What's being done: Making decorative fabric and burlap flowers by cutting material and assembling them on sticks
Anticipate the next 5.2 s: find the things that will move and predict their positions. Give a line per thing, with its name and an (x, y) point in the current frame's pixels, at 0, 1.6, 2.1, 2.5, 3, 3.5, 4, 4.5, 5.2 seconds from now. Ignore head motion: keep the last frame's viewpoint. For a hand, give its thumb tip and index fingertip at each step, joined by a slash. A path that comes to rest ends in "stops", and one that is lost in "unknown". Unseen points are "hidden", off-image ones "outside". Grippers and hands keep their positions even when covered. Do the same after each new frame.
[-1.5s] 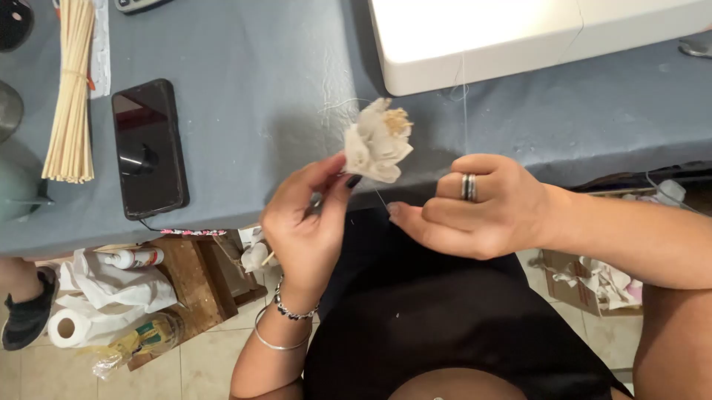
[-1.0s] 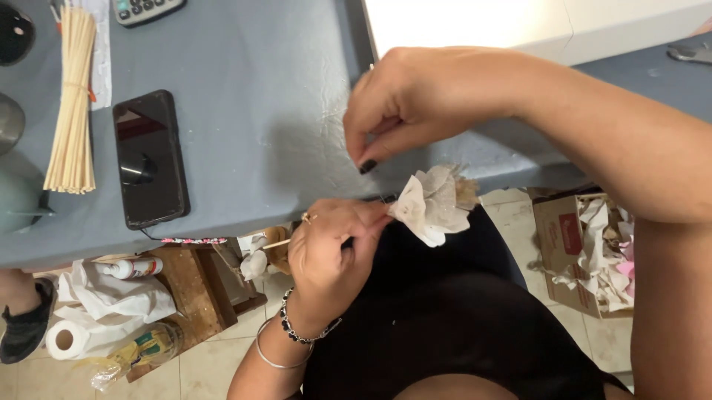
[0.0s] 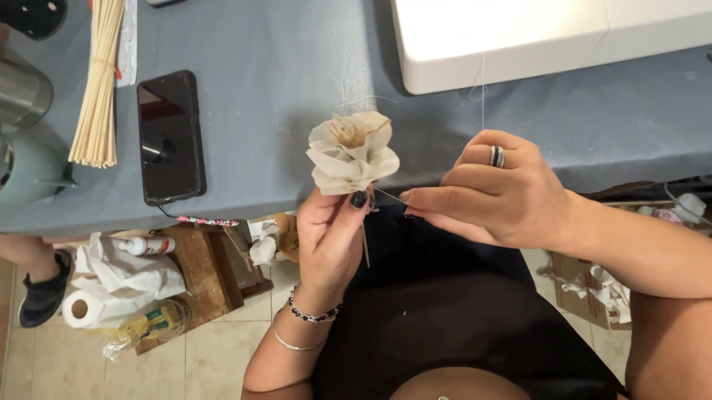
white fabric flower on a wooden stick: (353, 156) (459, 222) (454, 206) (304, 239) (381, 179) (394, 151) (413, 125) (406, 139) (407, 137)
white sewing thread: (483, 107) hidden hidden (562, 128) (517, 129) (463, 130) (468, 130) stops
left hand: (361, 197)/(363, 179) (308, 254)/(329, 259) (297, 228)/(323, 242) (298, 207)/(366, 224) (389, 210)/(380, 195) (407, 202)/(399, 189) (393, 192)/(391, 190) (383, 171)/(385, 170) (416, 198)/(402, 174)

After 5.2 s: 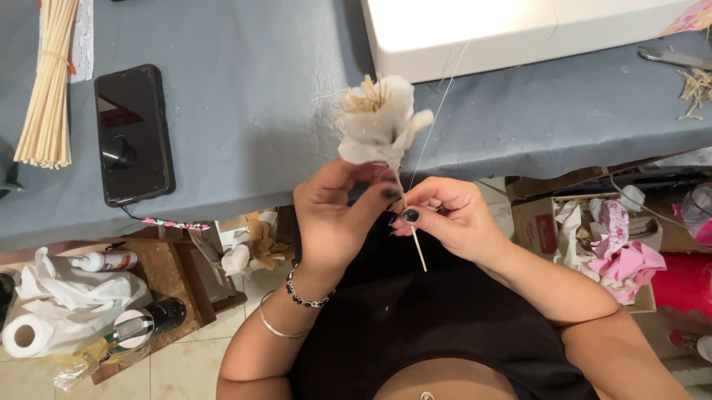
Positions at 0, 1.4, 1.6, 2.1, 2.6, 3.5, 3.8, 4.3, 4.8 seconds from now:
white fabric flower on a wooden stick: (380, 128) (366, 143) (361, 144) (372, 158) (362, 181) (354, 208) (377, 261) (376, 268) (384, 260)
white sewing thread: (437, 116) (431, 123) (431, 121) (435, 111) (426, 117) (404, 126) (392, 132) (395, 155) (392, 140)
left hand: (391, 185)/(378, 162) (355, 174)/(355, 172) (351, 170)/(355, 176) (360, 187)/(362, 184) (379, 206)/(374, 189) (374, 227)/(369, 219) (374, 250)/(369, 234) (364, 250)/(363, 235) (365, 257)/(364, 236)
right hand: (406, 215)/(401, 208) (408, 213)/(401, 207) (404, 212)/(399, 206) (392, 218)/(395, 206) (378, 223)/(388, 210) (380, 221)/(374, 217) (389, 227)/(372, 209) (394, 298)/(375, 251) (437, 309)/(408, 244)

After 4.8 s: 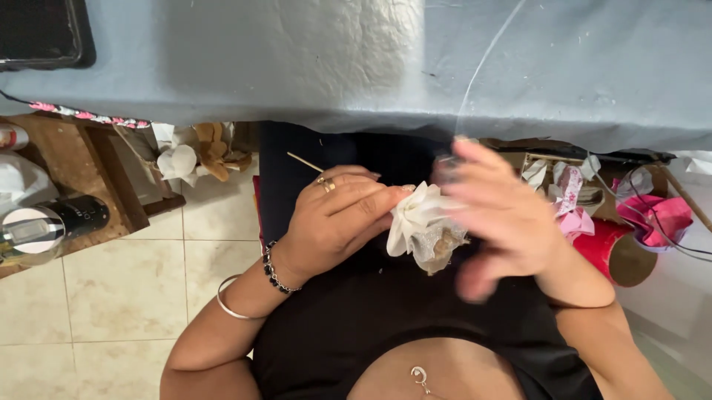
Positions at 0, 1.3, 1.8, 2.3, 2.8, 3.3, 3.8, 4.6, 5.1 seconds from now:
white fabric flower on a wooden stick: (424, 226) (423, 258) (410, 263) (379, 219) (391, 189) (391, 154) (405, 151) (429, 140) (486, 263)
white sewing thread: (482, 62) hidden (677, 86) stops
left hand: (397, 217)/(402, 189) (401, 227)/(412, 220) (390, 237)/(404, 224) (384, 226)/(374, 198) (390, 204)/(387, 187) (404, 191)/(408, 186) (409, 184)/(408, 174) (414, 175)/(416, 162) (443, 242)/(442, 226)
right hand: (472, 290)/(459, 212) (440, 227)/(427, 224) (446, 218)/(427, 210) (455, 217)/(445, 200) (457, 210)/(462, 209) (453, 195)/(461, 193) (439, 173)/(449, 168) (501, 134)/(505, 142) (497, 181)/(482, 169)

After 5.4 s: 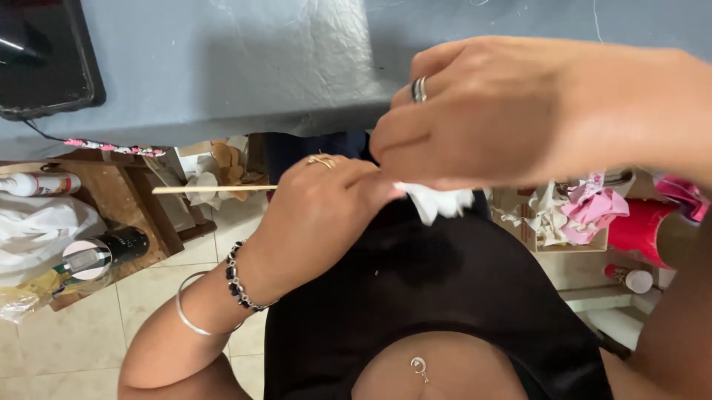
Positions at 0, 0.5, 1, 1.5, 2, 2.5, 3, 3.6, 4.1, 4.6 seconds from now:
white fabric flower on a wooden stick: (432, 200) (406, 126) (382, 128) (324, 111) (350, 76) (359, 80) (366, 83) (376, 124) (372, 166) (415, 205)
left hand: (390, 186)/(382, 190) (365, 157)/(365, 145) (371, 152)/(373, 134) (360, 147)/(356, 136) (332, 130)/(335, 119) (348, 130)/(321, 82) (345, 123)/(346, 114) (361, 151)/(366, 141) (379, 179)/(359, 153) (393, 200)/(394, 178)
right hand: (419, 164)/(419, 172) (439, 202)/(429, 199) (400, 179)/(394, 134) (396, 169)/(386, 149) (411, 149)/(392, 140) (415, 151)/(395, 148) (421, 150)/(403, 148) (382, 161)/(377, 143) (377, 170)/(378, 158) (426, 232)/(419, 142)

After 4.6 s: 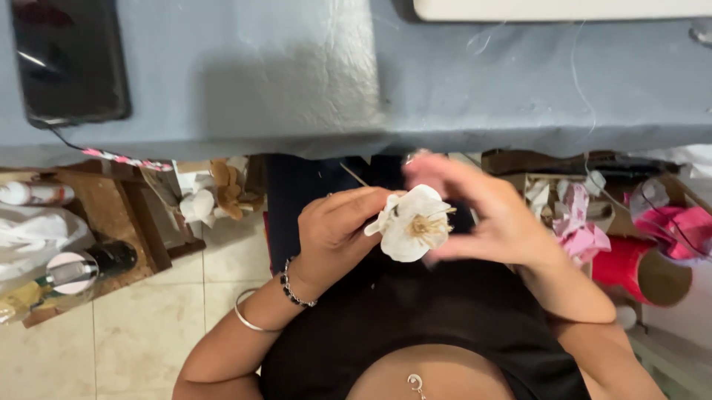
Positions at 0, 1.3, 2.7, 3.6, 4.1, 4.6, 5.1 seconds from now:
white fabric flower on a wooden stick: (412, 223) (405, 257) (407, 265) (406, 254) (354, 217) (386, 186) (403, 176)
left hand: (392, 218)/(393, 197) (392, 235)/(397, 225) (398, 241)/(406, 239) (390, 235)/(398, 226) (357, 221)/(349, 211) (392, 208)/(378, 209) (391, 195)/(392, 202)
right hand: (422, 249)/(418, 165) (417, 218)/(409, 220) (423, 241)/(417, 239) (425, 229)/(426, 225) (425, 219)/(427, 212) (415, 200)/(418, 191) (420, 201)/(426, 190)

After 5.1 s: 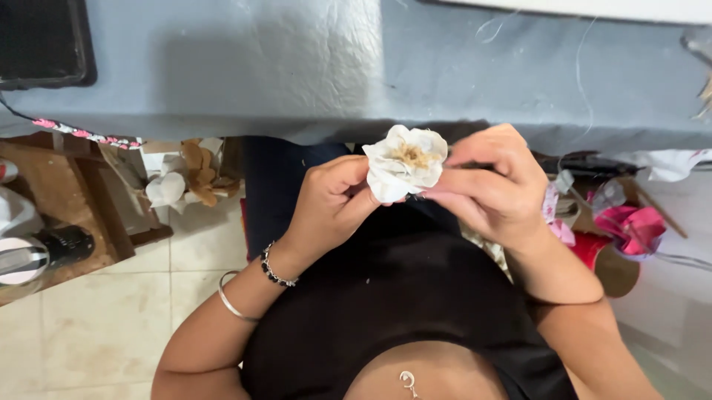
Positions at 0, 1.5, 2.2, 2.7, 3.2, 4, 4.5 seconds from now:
white fabric flower on a wooden stick: (405, 164) (414, 151) (414, 153) (414, 148) (407, 136) (404, 135) (400, 142)
left hand: (390, 185)/(390, 192) (393, 180)/(390, 159) (393, 177)/(391, 163) (392, 178)/(386, 159) (390, 170)/(376, 156) (382, 158)/(369, 160) (366, 159)/(362, 173)
right hand: (422, 192)/(429, 181) (419, 183)/(426, 174) (421, 183)/(424, 184) (423, 188)/(423, 186) (405, 178)/(418, 173) (401, 188)/(423, 170) (402, 195)/(402, 181)

